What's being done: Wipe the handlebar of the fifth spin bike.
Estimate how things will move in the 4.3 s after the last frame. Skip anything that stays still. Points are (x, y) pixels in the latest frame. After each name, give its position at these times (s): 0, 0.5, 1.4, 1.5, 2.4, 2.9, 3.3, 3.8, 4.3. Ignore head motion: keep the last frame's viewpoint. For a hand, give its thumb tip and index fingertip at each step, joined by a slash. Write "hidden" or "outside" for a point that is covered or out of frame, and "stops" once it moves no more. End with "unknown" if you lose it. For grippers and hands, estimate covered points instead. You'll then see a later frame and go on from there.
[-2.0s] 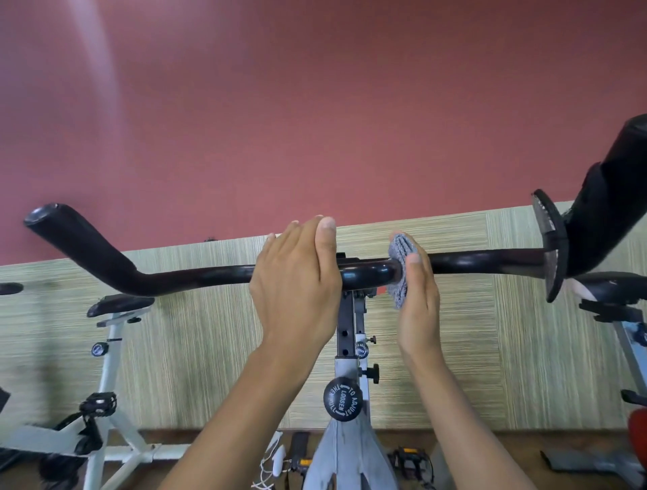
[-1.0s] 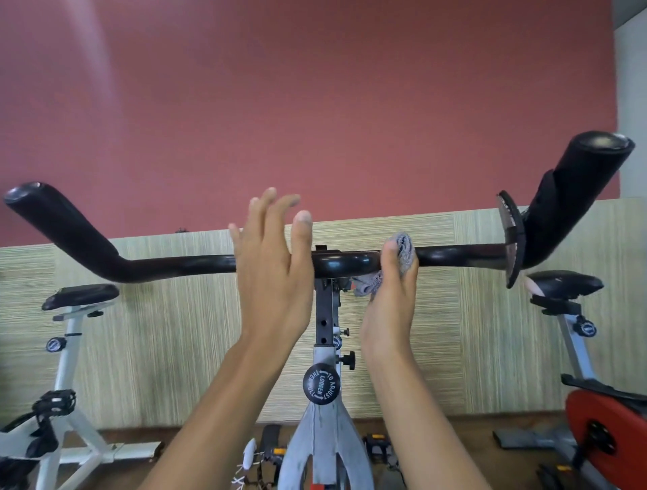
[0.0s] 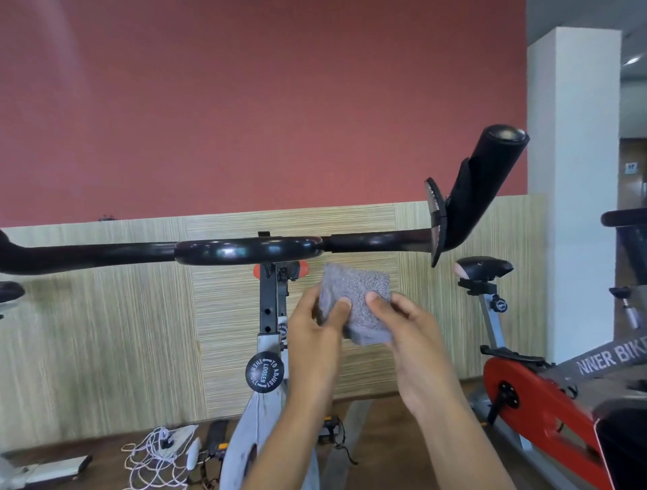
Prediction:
grey cleaning cloth: (356, 302) (369, 280) (394, 243) (414, 248) (428, 248) (430, 241) (446, 223) (480, 157) (503, 147)
left hand: (343, 301)/(331, 276) (358, 294)/(340, 244) (405, 262)/(388, 216) (419, 262)/(400, 214) (449, 254)/(432, 198) (449, 246)/(420, 201) (465, 233)/(415, 184) (521, 157)/(467, 101) (542, 154)/(500, 93)
right hand: (363, 297)/(362, 294) (366, 271)/(359, 263) (496, 75)/(443, 99) (497, 79)/(445, 99) (423, 182)/(432, 176) (514, 179)/(523, 200) (515, 20)/(476, 78) (574, 55)/(476, 90) (517, 74)/(503, 148)

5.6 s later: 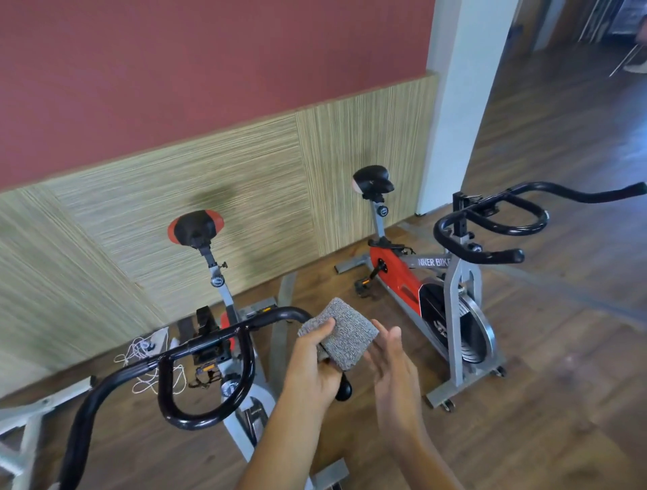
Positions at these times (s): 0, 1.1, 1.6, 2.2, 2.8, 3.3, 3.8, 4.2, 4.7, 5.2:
grey cleaning cloth: (340, 332) (319, 302) (315, 361) (252, 311) (272, 312) (312, 321) (323, 344) (322, 343) (365, 338) (320, 355)
left hand: (341, 319)/(343, 316) (317, 355)/(317, 347) (308, 354)/(317, 351) (224, 345)/(231, 350) (235, 346)/(236, 356) (235, 348)/(240, 358) (233, 348)/(241, 358) (233, 349)/(237, 351) (339, 364)/(345, 368) (303, 366)/(310, 367)
right hand: (379, 331)/(358, 323) (306, 312)/(314, 320) (316, 371)/(333, 349) (248, 321)/(243, 298) (263, 323)/(263, 306) (303, 326)/(318, 322) (313, 347)/(331, 352) (310, 335)/(320, 350) (345, 323)/(348, 326) (314, 362)/(311, 364)

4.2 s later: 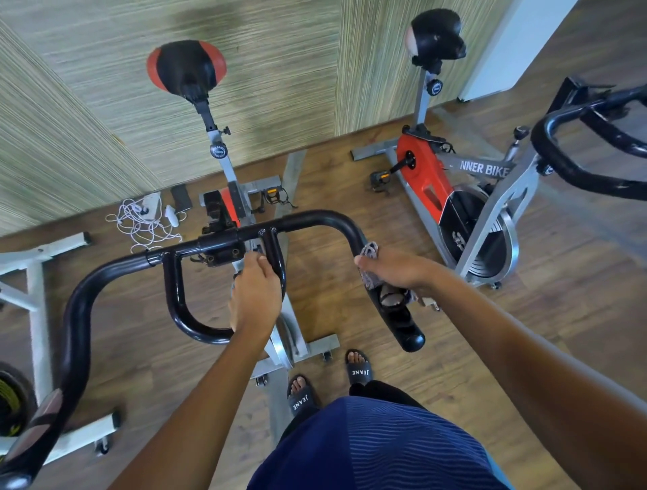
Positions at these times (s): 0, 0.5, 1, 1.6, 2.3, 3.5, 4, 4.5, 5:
grey cleaning cloth: (370, 265) (435, 274) (380, 290) (368, 284) (379, 286) outside outside outside outside
left hand: (258, 258)/(262, 259) (410, 309)/(408, 309) (358, 301)/(366, 303) (288, 250)/(246, 231) (280, 253)/(244, 234) outside outside outside outside
right hand: (358, 255)/(364, 270) (413, 251)/(412, 253) (375, 300)/(364, 297) (359, 297)/(364, 259) (369, 292)/(370, 266) outside outside outside outside

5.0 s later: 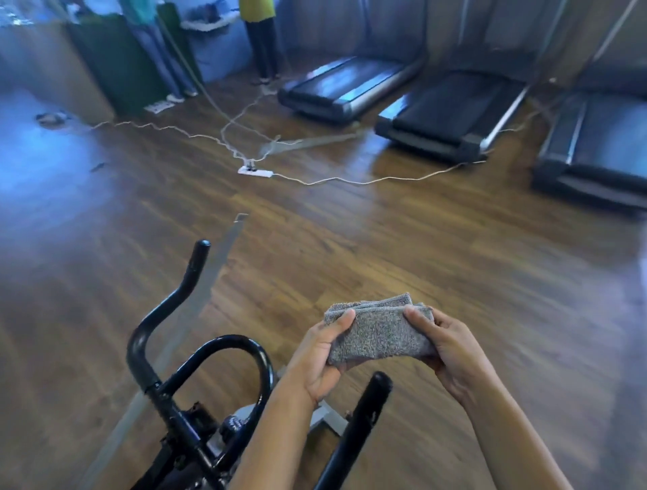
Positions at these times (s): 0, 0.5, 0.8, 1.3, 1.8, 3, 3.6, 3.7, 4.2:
grey cleaning cloth: (378, 330) (445, 416) (441, 431) (370, 489) (366, 488) (397, 387) (384, 374) (369, 385) (346, 431)
left hand: (362, 318)/(371, 316) (428, 388)/(439, 380) (404, 420)/(410, 400) (380, 450)/(389, 481) outside (368, 385)/(375, 382) (361, 366)/(369, 380) (355, 353)/(367, 374) (361, 354)/(375, 389)
right hand: (412, 314)/(400, 316) (497, 432)/(455, 405) (484, 448)/(465, 424) (384, 466)/(355, 452) outside/(366, 458) (394, 379)/(382, 376) (360, 383)/(391, 360) (351, 393)/(377, 360) (321, 436)/(362, 404)

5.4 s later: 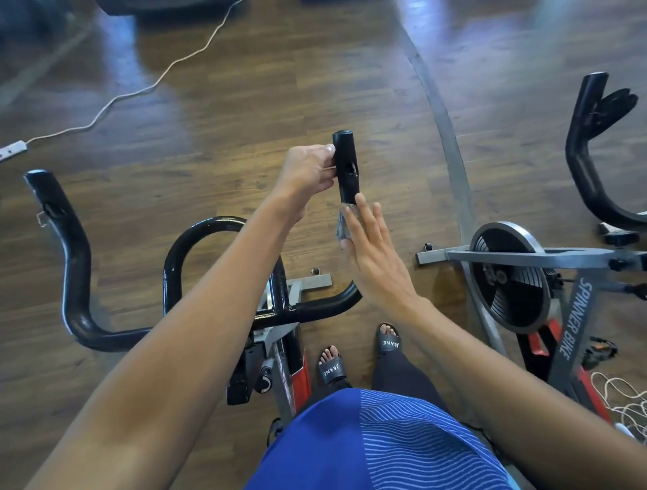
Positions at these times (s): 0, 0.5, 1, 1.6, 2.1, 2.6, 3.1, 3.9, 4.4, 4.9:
grey cleaning cloth: (347, 223) (352, 236) (347, 292) (324, 299) (326, 303) (352, 298) (366, 295) (348, 322) (278, 323) (292, 321)
left hand: (331, 148)/(347, 151) (335, 151)/(348, 150) (337, 153)/(347, 152) (339, 147)/(356, 160) (350, 151)/(361, 165) (298, 199)/(309, 195) (347, 300)/(326, 282) (300, 358)/(298, 332) (220, 356)/(224, 341) (225, 355)/(206, 348)
right hand: (353, 242)/(356, 209) (352, 248)/(356, 213) (341, 309)/(335, 277) (316, 318)/(310, 288) (304, 326)/(307, 292) (368, 312)/(331, 288) (361, 292)/(339, 284) (329, 335)/(320, 318) (308, 332)/(262, 323) (314, 332)/(267, 323)

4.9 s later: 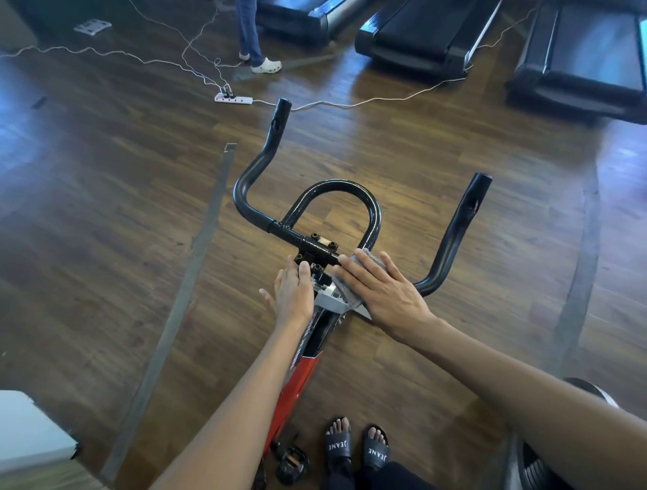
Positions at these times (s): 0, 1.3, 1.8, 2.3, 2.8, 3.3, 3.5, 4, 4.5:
grey cleaning cloth: (358, 276) (359, 279) (364, 278) (366, 277) (369, 280) (387, 297) (410, 292) (422, 284) (408, 307)
left hand: (302, 264)/(290, 257) (361, 278)/(354, 256) (357, 281)/(359, 261) (366, 287)/(363, 257) (368, 286)/(368, 264) (396, 304)/(393, 279) (428, 295)/(416, 278) (440, 293)/(429, 271) (379, 318)/(390, 299)
right hand: (366, 294)/(341, 264) (407, 263)/(409, 284) (409, 264)/(412, 281) (448, 261)/(421, 261) (450, 266)/(422, 265) (446, 264)/(420, 266) (452, 260)/(425, 260) (457, 277)/(443, 267) (383, 313)/(398, 286)

